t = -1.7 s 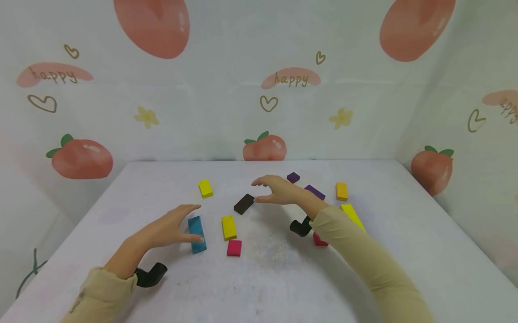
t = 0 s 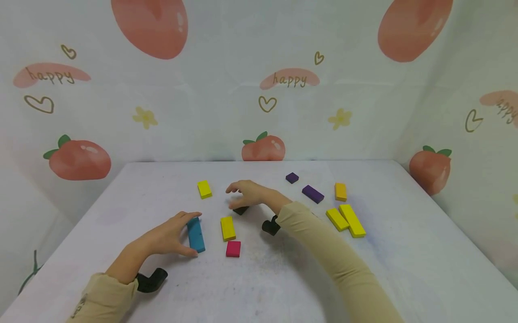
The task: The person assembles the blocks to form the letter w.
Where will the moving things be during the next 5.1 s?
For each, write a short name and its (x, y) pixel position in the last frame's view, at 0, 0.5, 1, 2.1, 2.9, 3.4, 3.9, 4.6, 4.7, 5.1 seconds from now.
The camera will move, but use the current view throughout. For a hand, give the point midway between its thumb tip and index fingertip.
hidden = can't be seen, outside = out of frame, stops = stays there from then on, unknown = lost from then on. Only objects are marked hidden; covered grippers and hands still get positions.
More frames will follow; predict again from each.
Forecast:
long blue block: (196, 234) (197, 234) (203, 231) (214, 229) (224, 229) stops
short yellow block: (228, 228) (228, 228) (228, 228) (230, 210) (228, 192) (222, 191) (219, 195) (217, 200) stops
left hand: (197, 236) (198, 235) (203, 232) (213, 230) (222, 232) (224, 230) (221, 235) stops
right hand: (225, 201) (221, 220) (224, 230) (226, 212) (224, 194) (220, 193) (216, 196) stops

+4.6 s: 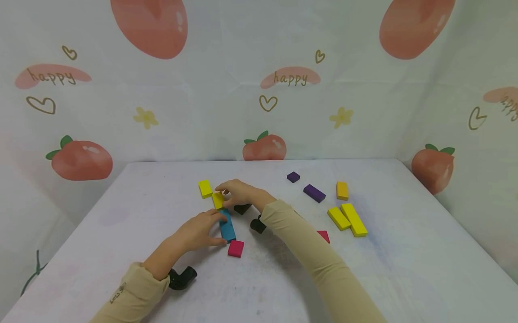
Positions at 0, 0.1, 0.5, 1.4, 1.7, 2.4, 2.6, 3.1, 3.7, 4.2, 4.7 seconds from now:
right hand: (215, 199) (215, 199) (215, 199) (222, 196) (233, 202) (235, 247) (235, 251) (235, 253) (240, 250) stops

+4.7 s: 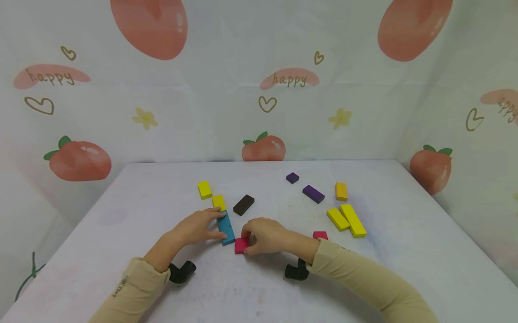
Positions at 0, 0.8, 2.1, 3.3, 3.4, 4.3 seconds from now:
dark brown block: (244, 205) (244, 205) (244, 205) (246, 203) (247, 203) (256, 209)
right hand: (240, 248) (239, 248) (246, 205) (245, 208) (246, 208) (254, 213)

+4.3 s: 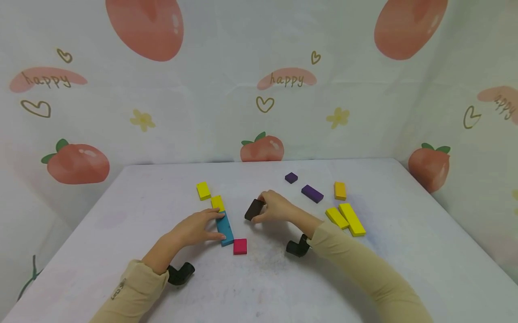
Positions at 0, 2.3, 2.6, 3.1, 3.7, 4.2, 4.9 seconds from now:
dark brown block: (254, 210) (255, 229) (255, 229) stops
right hand: (253, 213) (254, 231) (253, 232) (253, 233) (253, 233) (253, 232) (249, 212)

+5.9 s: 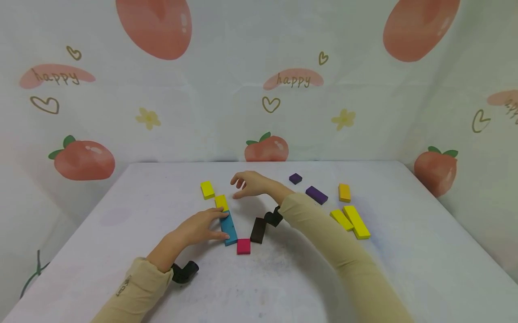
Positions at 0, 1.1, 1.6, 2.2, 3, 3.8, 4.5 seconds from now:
short yellow block: (208, 189) (208, 189) (206, 189) (207, 190) (207, 188) (222, 181) (240, 187)
right hand: (229, 192) (206, 188) (202, 189) (202, 191) (202, 187) (217, 180) (235, 187)

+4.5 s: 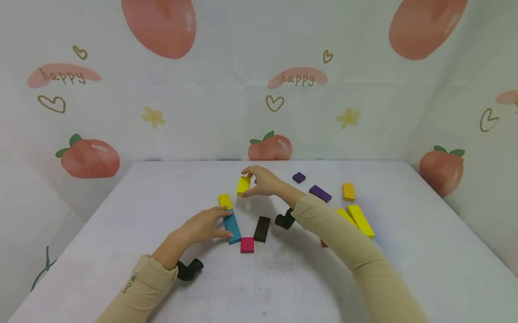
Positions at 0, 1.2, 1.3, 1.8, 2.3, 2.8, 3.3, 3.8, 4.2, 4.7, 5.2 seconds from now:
short yellow block: (244, 186) (266, 200) (266, 201) (267, 205) stops
right hand: (239, 185) (261, 200) (261, 201) (263, 205) (263, 206) stops

